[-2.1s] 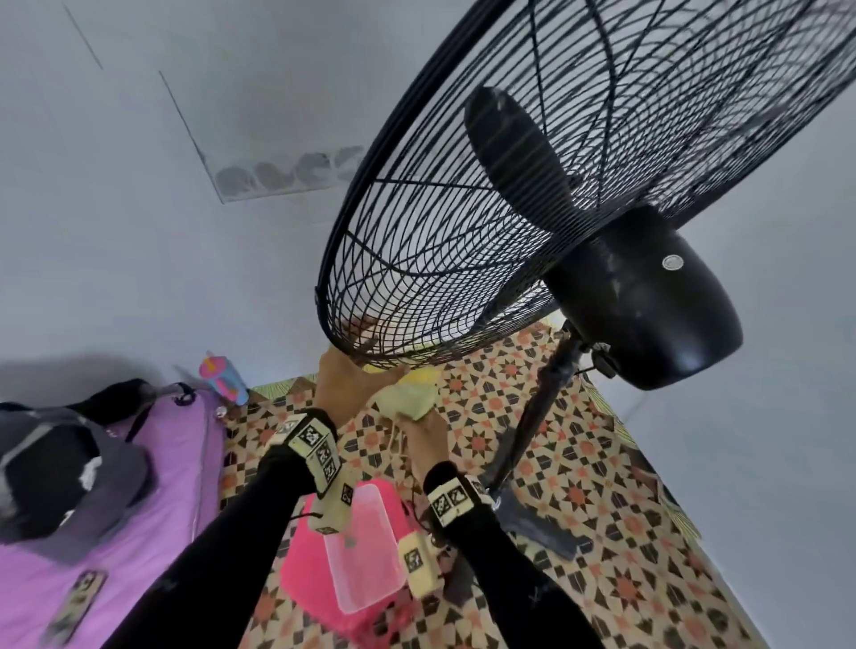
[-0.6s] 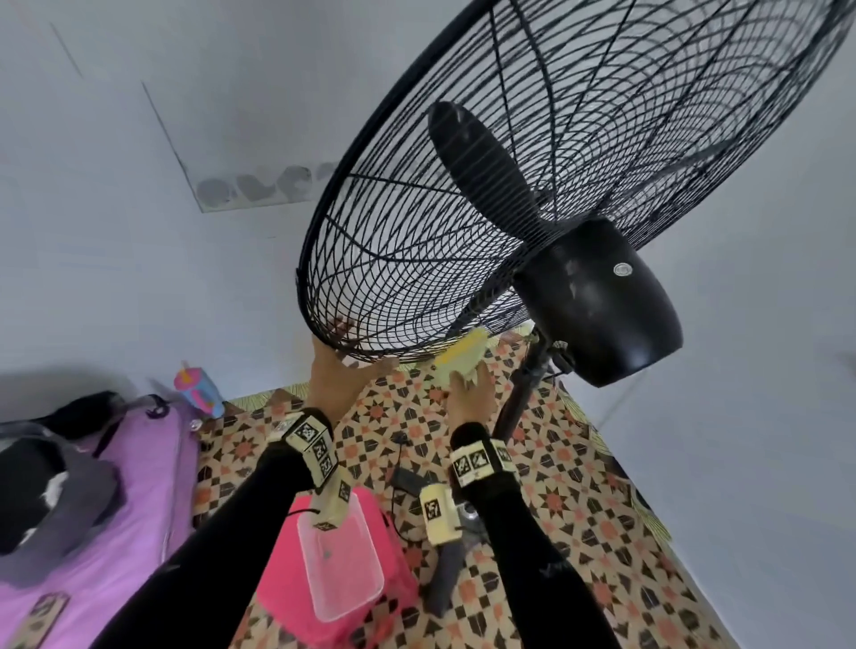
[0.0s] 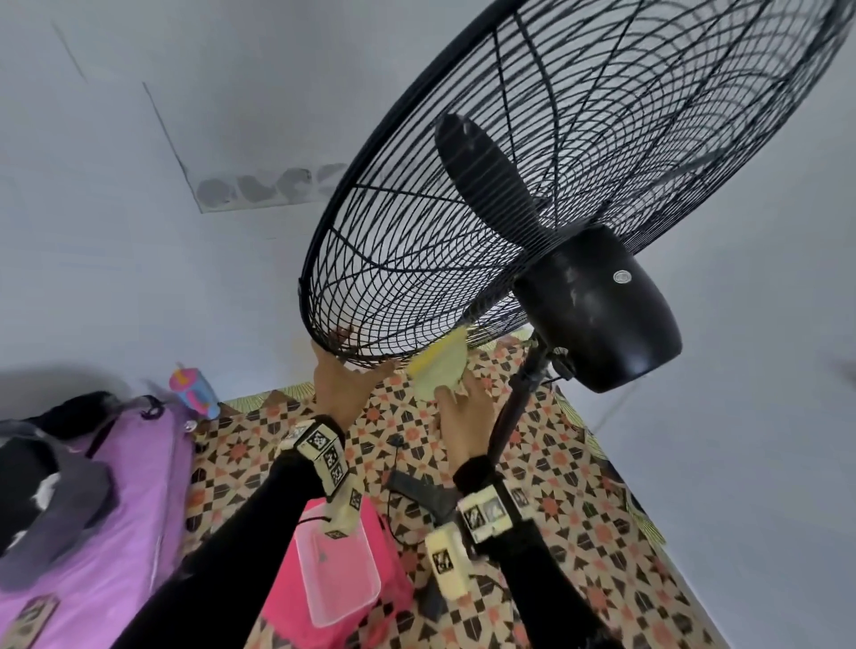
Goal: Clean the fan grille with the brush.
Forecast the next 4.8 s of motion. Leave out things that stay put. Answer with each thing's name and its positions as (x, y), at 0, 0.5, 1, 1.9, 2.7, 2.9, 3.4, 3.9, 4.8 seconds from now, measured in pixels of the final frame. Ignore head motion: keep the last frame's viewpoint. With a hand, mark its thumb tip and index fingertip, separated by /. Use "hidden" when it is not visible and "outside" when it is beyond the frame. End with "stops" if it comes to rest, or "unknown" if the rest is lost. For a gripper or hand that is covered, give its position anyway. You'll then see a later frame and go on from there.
yellow hand brush: (439, 364) (459, 359) (491, 342) (474, 345) (486, 335) (496, 334) (498, 333) (470, 353) (439, 376)
left hand: (395, 361)/(335, 330) (389, 363)/(340, 337) (389, 363)/(333, 340) (387, 360)/(314, 345) (389, 361)/(331, 346) (390, 363)/(334, 346) (388, 364)/(330, 344) (391, 362)/(332, 338) (403, 366)/(379, 355)
right hand: (441, 390)/(453, 361) (469, 381)/(477, 356) (491, 364)/(506, 343) (481, 364)/(492, 337) (488, 357)/(503, 333) (500, 355)/(512, 331) (499, 357)/(511, 342) (468, 374)/(481, 356) (443, 393)/(450, 390)

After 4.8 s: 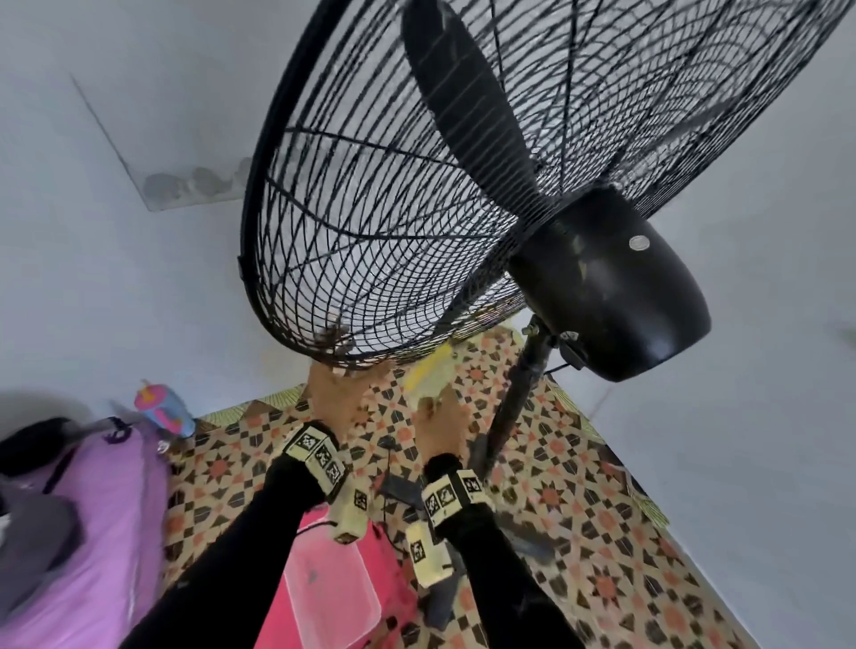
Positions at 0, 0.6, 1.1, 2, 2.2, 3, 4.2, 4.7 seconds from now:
yellow hand brush: (429, 375) (421, 386) (421, 387) (453, 396) (464, 395) (504, 317) (504, 313) (503, 324)
left hand: (388, 367)/(361, 357) (390, 370)/(359, 351) (390, 373)/(366, 352) (392, 375)/(358, 347) (409, 367)/(369, 349) (410, 356)/(401, 373) (418, 351)/(369, 360) (422, 349)/(375, 362)
right hand: (436, 394)/(443, 390) (414, 409)/(421, 398) (399, 403)/(404, 394) (446, 409)/(446, 413) (470, 399)/(485, 401) (483, 344)/(500, 324) (491, 347)/(501, 324) (494, 352)/(511, 333)

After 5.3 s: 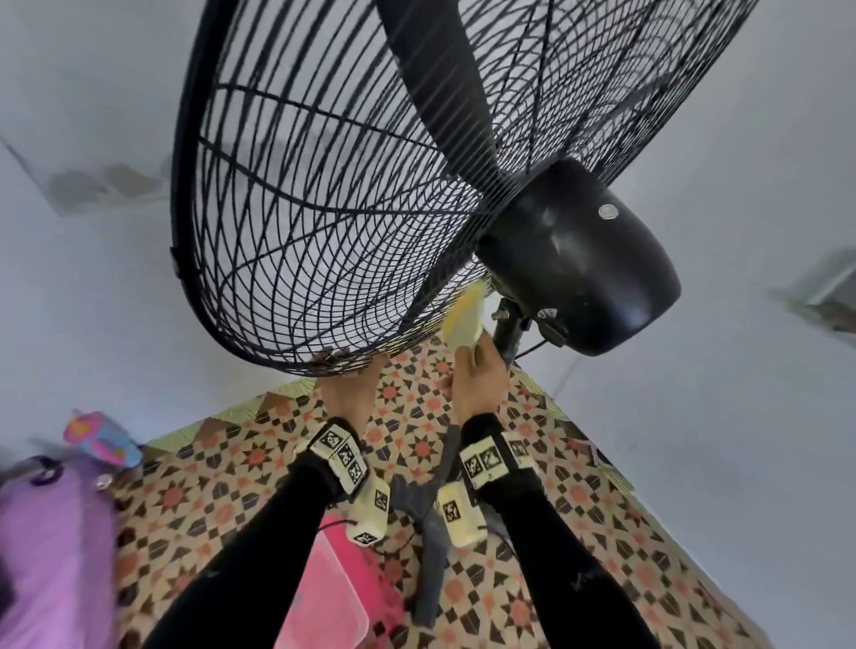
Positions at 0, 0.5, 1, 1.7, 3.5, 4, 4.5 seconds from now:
yellow hand brush: (464, 317) (470, 307) (442, 333) (456, 324) (430, 359) (445, 342) (433, 349)
left hand: (386, 357)/(366, 378) (389, 347)/(351, 359) (383, 357)/(349, 356) (386, 347)/(361, 361) (386, 351)/(356, 344) (387, 349)/(360, 351) (385, 345)/(351, 346)
right hand: (463, 349)/(471, 329) (447, 333)/(464, 313) (445, 361)/(455, 337) (437, 357)/(446, 339) (419, 389)/(419, 379) (425, 358)/(425, 358) (416, 371)/(415, 366)

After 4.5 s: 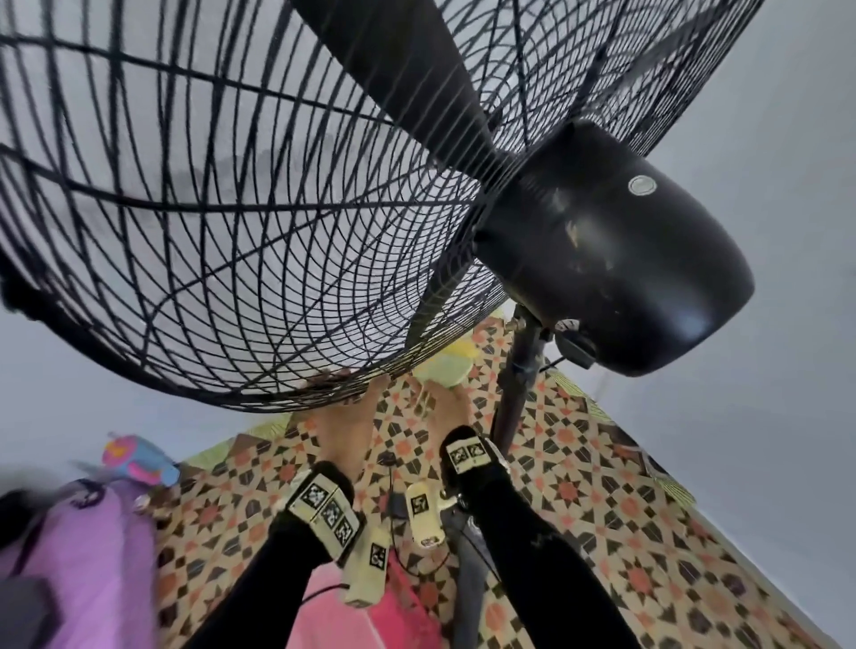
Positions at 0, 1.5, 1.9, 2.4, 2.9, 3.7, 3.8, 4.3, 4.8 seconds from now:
yellow hand brush: (447, 364) (474, 331) (493, 316) (463, 348) (476, 327) (484, 314) (472, 331) (486, 309) (437, 358)
left hand: (385, 368)/(350, 368) (387, 363)/(354, 385) (381, 372)/(371, 397) (383, 374)/(354, 376) (386, 378)/(359, 380) (383, 371)/(368, 393) (382, 371)/(370, 402) (379, 371)/(373, 402) (455, 357)/(453, 396)
right hand: (429, 390)/(428, 384) (458, 368)/(467, 360) (467, 359)/(485, 343) (453, 374)/(466, 365) (461, 367)/(469, 358) (466, 359)/(492, 319) (463, 365)/(484, 327) (467, 355)/(497, 318) (439, 413)/(448, 365)

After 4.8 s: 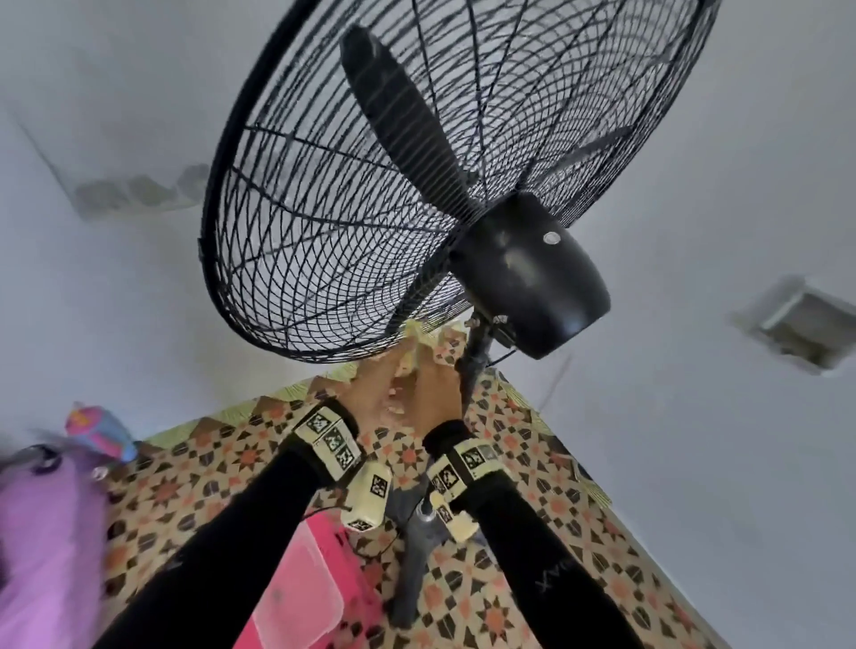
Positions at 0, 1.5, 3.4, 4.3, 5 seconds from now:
yellow hand brush: (412, 340) (599, 256) (501, 380) (558, 377) (508, 350)
black pedestal fan: (476, 221) (494, 189) (498, 215) (506, 215) (514, 213)
left hand: (427, 335)/(420, 370) (587, 246)/(571, 269) (503, 402)/(484, 394) (553, 404)/(553, 392) (505, 367)/(499, 352)
right hand: (409, 382)/(419, 348) outside (630, 380)/(683, 363) (625, 375)/(654, 373) (627, 377)/(653, 369)

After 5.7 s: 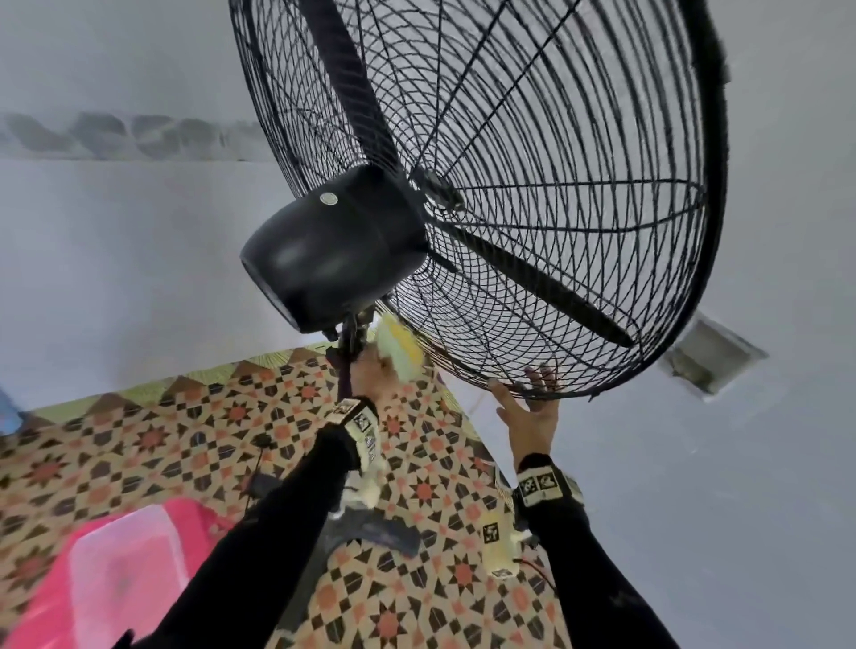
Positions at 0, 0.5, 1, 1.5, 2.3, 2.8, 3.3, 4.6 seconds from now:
yellow hand brush: (397, 347) (409, 335) (431, 352) (406, 331) (412, 324) (402, 308) (414, 317) (413, 321)
left hand: (387, 357)/(384, 347) (399, 345)/(398, 331) (415, 358)/(417, 343) (399, 337)/(392, 321) (396, 346)/(396, 311) (393, 329)/(397, 310) (398, 335)/(405, 317) (396, 345)/(387, 290)

